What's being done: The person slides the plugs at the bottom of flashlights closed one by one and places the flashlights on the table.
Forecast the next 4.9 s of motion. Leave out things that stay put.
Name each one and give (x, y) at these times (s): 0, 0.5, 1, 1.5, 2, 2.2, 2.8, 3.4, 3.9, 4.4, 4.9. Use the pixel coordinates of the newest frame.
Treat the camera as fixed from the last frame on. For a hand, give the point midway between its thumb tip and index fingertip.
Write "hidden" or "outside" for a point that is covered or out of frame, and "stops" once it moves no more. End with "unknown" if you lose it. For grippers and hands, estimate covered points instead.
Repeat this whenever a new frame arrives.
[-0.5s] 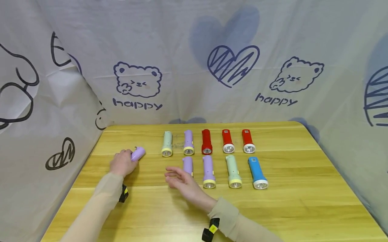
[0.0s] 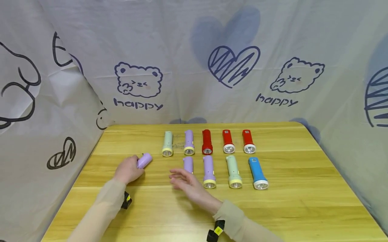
purple flashlight with yellow rim: (141, 164) (154, 163) (178, 162) (191, 162) (196, 164) (196, 164) (196, 163) (196, 165) stops
left hand: (142, 164) (158, 160) (182, 158) (193, 158) (198, 160) (198, 160) (199, 159) (198, 161) stops
right hand: (171, 172) (189, 166) (207, 153) (208, 151) (204, 154) stops

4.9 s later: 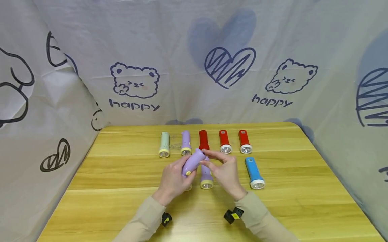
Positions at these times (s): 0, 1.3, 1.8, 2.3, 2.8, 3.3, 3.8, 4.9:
purple flashlight with yellow rim: (191, 166) (192, 167) (192, 166) (192, 166) (193, 167) (194, 173) (191, 172) (163, 174)
left hand: (192, 161) (194, 163) (195, 162) (194, 162) (197, 163) (199, 169) (196, 169) (167, 173)
right hand: (199, 154) (200, 156) (201, 156) (200, 156) (203, 156) (203, 157) (204, 154) (232, 151)

